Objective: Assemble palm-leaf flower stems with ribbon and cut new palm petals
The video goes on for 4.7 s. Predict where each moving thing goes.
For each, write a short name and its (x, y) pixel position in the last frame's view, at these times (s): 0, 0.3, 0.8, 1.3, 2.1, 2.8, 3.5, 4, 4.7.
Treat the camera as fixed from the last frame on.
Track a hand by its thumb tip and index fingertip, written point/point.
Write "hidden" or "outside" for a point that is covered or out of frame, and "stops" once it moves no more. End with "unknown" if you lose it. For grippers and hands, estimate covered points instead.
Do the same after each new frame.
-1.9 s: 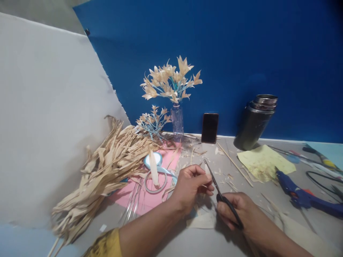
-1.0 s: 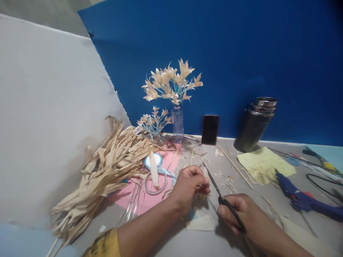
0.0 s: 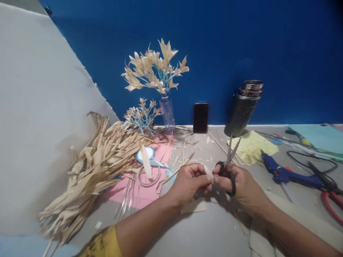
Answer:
black-handled scissors: (227, 166) (228, 167) (228, 166) (210, 184) (211, 184) (232, 163) (211, 179) (210, 178) (227, 162)
small palm-leaf petal: (208, 172) (212, 177) (211, 178) (197, 166) (196, 165) (211, 173) (202, 163) stops
left hand: (217, 178)/(208, 179) (211, 172)/(208, 179) (211, 175)/(205, 177) (197, 164)/(193, 164) (197, 163)/(192, 165) (213, 178)/(208, 179) (206, 168)/(202, 171) stops
right hand: (212, 178)/(214, 173) (214, 182)/(216, 176) (213, 178)/(216, 174) (204, 195)/(215, 208) (207, 196)/(222, 208) (216, 171)/(218, 173) (201, 185)/(214, 202) (200, 185)/(215, 201) (215, 167)/(219, 177)

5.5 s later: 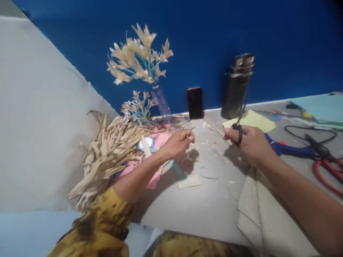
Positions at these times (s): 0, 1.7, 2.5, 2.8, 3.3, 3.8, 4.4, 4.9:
black-handled scissors: (238, 126) (236, 126) (232, 138) (212, 150) (207, 159) (206, 160) (208, 171) (216, 149)
wide palm-leaf strip: (190, 182) (215, 142) (210, 155) (192, 137) (196, 142) (195, 142) (187, 161) (173, 170)
right hand: (223, 130)/(226, 140) (220, 136)/(223, 136) (214, 147)/(214, 146) (204, 159)/(205, 159) (201, 171)/(207, 173) (201, 171)/(210, 173) (204, 180)/(219, 180) (207, 158)/(212, 158)

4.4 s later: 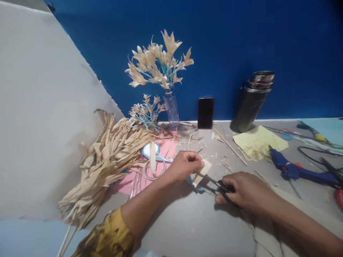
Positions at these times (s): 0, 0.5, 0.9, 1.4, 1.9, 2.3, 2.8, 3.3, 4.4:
black-handled scissors: (221, 186) (231, 163) (233, 161) (221, 169) (215, 177) (216, 178) (229, 160) (229, 165) (236, 164)
wide palm-leaf strip: (201, 173) (185, 183) hidden hidden hidden hidden hidden hidden hidden
small squarish palm-leaf piece: hidden (197, 150) (218, 170) (205, 156) (203, 155) (202, 154) (211, 165) (217, 179) (221, 180)
left hand: (206, 164)/(203, 167) (200, 150)/(196, 154) (218, 165)/(216, 173) (208, 158)/(201, 160) (205, 156)/(198, 159) (205, 155)/(198, 159) (213, 165)/(207, 167) (222, 183)/(214, 181) (221, 179)/(211, 182)
right hand: (217, 196)/(233, 198) (222, 172)/(226, 173) (218, 173)/(223, 170) (212, 174)/(216, 183) (204, 187)/(220, 196) (206, 186)/(223, 198) (214, 174)/(219, 170) (219, 187)/(221, 178) (226, 180)/(228, 173)

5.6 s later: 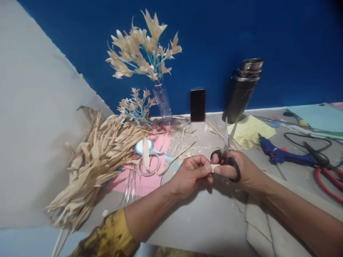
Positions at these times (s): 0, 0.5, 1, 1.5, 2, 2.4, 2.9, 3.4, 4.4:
black-handled scissors: (226, 153) (225, 150) (230, 154) (233, 150) (231, 152) (236, 146) (234, 149) (224, 159) (216, 162)
small squarish palm-leaf piece: (214, 168) (211, 168) (214, 168) (213, 167) (214, 166) (214, 166) (209, 160) (206, 158) (194, 155)
left hand: (214, 169)/(209, 171) (216, 167)/(209, 171) (211, 166)/(207, 170) (209, 166)/(205, 169) (209, 165)/(205, 168) (211, 166)/(207, 171) (212, 166)/(207, 166) (210, 165)/(203, 166) (194, 151)/(190, 154)
right hand: (211, 173)/(214, 166) (213, 166)/(213, 162) (217, 168)/(216, 163) (219, 167)/(219, 163) (216, 170)/(217, 162) (224, 159)/(224, 160) (214, 159)/(217, 159) (207, 167)/(211, 163) (209, 171)/(210, 177)

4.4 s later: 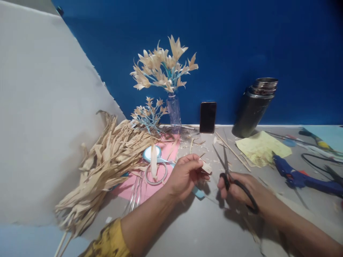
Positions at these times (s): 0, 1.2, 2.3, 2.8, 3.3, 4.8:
black-handled scissors: (228, 177) (225, 176) (217, 182) (217, 182) (216, 184) (239, 172)
small squarish palm-leaf piece: (206, 167) (206, 164) (208, 163) (209, 163) (207, 164) (219, 181)
left hand: (206, 163)/(202, 165) (207, 163)/(199, 162) (213, 170)/(205, 173) (208, 165)/(205, 169) (211, 167)/(205, 169) (218, 176)/(212, 178)
right hand: (221, 185)/(221, 192) (212, 185)/(220, 191) (207, 188)/(216, 205) (207, 190)/(219, 205) (207, 194)/(220, 209) (220, 181)/(224, 178)

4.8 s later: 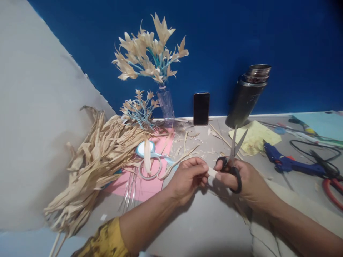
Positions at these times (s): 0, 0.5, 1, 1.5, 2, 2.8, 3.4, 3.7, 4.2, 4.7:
black-handled scissors: (231, 163) (213, 178) (213, 180) (212, 180) (213, 180) (213, 178) (212, 178) (212, 177) (225, 162) (236, 155)
small squarish palm-leaf piece: (212, 173) (196, 158) (195, 158) (196, 159) (196, 158) (195, 158) (195, 157) (198, 159) (203, 162) (211, 165)
left hand: (211, 168)/(205, 170) (197, 153)/(192, 157) (197, 152)/(191, 157) (198, 153)/(192, 158) (198, 152)/(192, 158) (196, 151)/(191, 158) (195, 151)/(190, 160) (197, 154)/(191, 160) (203, 158)/(196, 162) (214, 170)/(206, 171)
right hand: (213, 173)/(217, 169) (213, 186)/(216, 202) (207, 190)/(224, 207) (206, 191)/(224, 206) (209, 194)/(225, 206) (208, 190)/(226, 201) (205, 189)/(226, 200) (203, 185)/(225, 201) (208, 173)/(214, 175) (216, 163)/(218, 166)

